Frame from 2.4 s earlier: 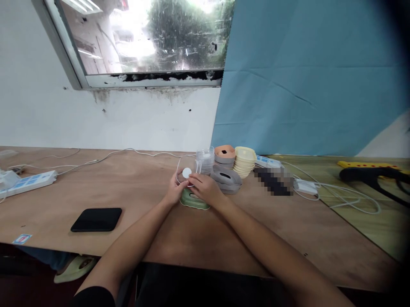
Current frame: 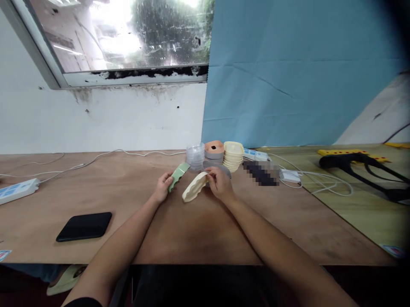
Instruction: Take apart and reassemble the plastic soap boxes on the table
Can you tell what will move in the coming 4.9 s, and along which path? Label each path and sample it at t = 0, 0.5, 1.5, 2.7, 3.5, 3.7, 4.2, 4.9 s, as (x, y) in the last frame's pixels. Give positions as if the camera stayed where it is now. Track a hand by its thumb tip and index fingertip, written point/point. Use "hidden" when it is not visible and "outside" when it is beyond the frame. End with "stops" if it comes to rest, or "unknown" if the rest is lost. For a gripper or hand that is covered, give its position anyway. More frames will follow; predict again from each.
green slotted soap box insert: (179, 175) (183, 177) (185, 178) (188, 183) (221, 163) (219, 164) (217, 169) (217, 169)
cream soap box base: (195, 187) (211, 173) (236, 149) (233, 145) stops
left hand: (173, 177)/(177, 174) (176, 179)/(179, 174) (179, 182)/(180, 177) (183, 190)/(184, 180) (178, 185)/(184, 180) (179, 184)/(184, 181) (181, 185)/(184, 181) (182, 191)/(179, 183)

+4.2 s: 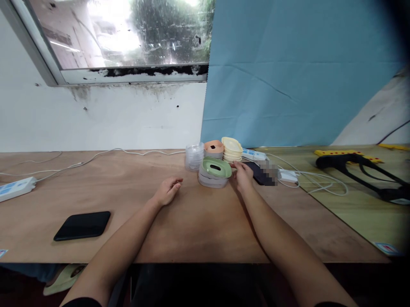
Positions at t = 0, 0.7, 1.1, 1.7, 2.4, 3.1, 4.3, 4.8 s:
cream soap box base: (232, 145) (232, 145) (232, 145) (232, 145) (232, 144) (227, 137) (186, 190) (190, 195)
left hand: (180, 184)/(183, 180) (182, 190)/(178, 182) (181, 191)/(178, 182) (182, 191)/(178, 182) (182, 192)/(179, 182) (184, 194)/(180, 183) (173, 185)/(180, 178) (185, 196)/(187, 185)

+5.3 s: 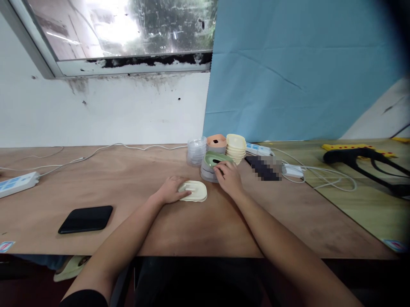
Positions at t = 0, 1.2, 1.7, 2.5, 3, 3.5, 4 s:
green slotted soap box insert: (218, 161) (192, 179) (194, 184) (193, 188) stops
cream soap box base: (193, 191) (193, 197) stops
left hand: (191, 193)/(190, 180) (182, 177)/(177, 165) (184, 179)/(184, 173) (183, 176)/(182, 180) (185, 182)/(180, 184) (181, 182)/(180, 184) (178, 182)/(181, 179)
right hand: (216, 168)/(214, 168) (207, 179)/(205, 171) (207, 175)/(204, 178) (202, 176)/(203, 185) (201, 180)/(200, 183) (205, 167)/(200, 164) (203, 145)/(201, 143)

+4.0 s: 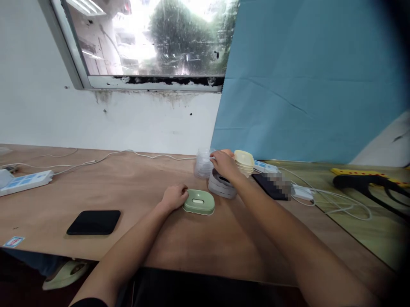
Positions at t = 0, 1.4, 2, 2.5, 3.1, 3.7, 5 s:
clear plastic soap box lid: (205, 156) (199, 193) (199, 196) (197, 195) (179, 182) (162, 164) (163, 160)
green slotted soap box insert: (199, 201) (199, 202) (199, 202) (196, 199) (179, 186) (162, 167) (162, 163)
cream soap box base: (199, 211) (198, 211) (198, 211) (196, 207) (180, 192) (162, 171) (162, 169)
left hand: (185, 193)/(188, 190) (187, 189)/(190, 185) (187, 191)/(189, 189) (186, 186)/(184, 184) (195, 197)/(192, 187) (165, 174)/(169, 170) (187, 192)/(183, 185)
right hand: (212, 159)/(210, 157) (208, 193)/(216, 206) (208, 194)/(217, 207) (204, 196)/(216, 210) (192, 216)/(192, 207) (193, 216)/(191, 207) (258, 175)/(257, 173)

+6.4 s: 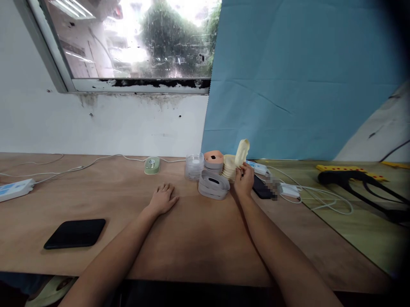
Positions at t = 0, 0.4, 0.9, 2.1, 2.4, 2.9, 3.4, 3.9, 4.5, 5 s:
cream soap box base: (242, 153) (246, 152) (172, 188) (182, 205) (182, 204) (181, 208) stops
gray slotted soap box insert: (214, 182) (214, 182) (214, 182) (214, 182) (214, 182) (213, 183) (212, 179) (214, 175) (187, 192) (183, 187)
right hand: (238, 170)/(239, 168) (241, 170)/(242, 167) (190, 198)/(188, 199) (195, 200)/(200, 208) (195, 198)/(200, 205) (210, 182)/(210, 183) (209, 184)/(208, 185) (210, 184)/(208, 183) (190, 203)/(185, 199) (200, 190)/(199, 181)

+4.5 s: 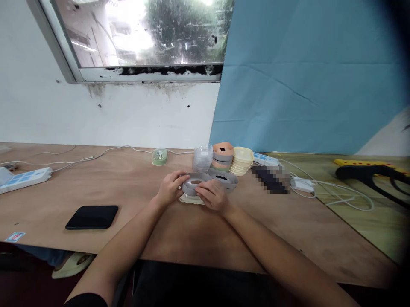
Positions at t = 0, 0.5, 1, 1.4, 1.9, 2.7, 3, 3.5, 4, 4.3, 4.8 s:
gray slotted soap box insert: (195, 182) (192, 178) (191, 180) (194, 188) stops
left hand: (185, 185)/(188, 176) (182, 179)/(176, 164) (180, 173)/(183, 171) (180, 182)/(187, 180) (179, 180)/(184, 178) (181, 186)/(184, 180) (181, 187)/(184, 179) (183, 187)/(183, 180) (186, 188)/(183, 179) (187, 187)/(183, 179) (186, 185)/(184, 179)
right hand: (199, 194)/(194, 189) (209, 181)/(208, 173) (199, 193)/(201, 174) (201, 195)/(204, 183) (200, 194)/(202, 183) (199, 202)/(204, 190) (200, 203)/(203, 191) (201, 204)/(202, 187) (199, 202)/(199, 187) (205, 174)/(203, 170) (204, 158)/(202, 157)

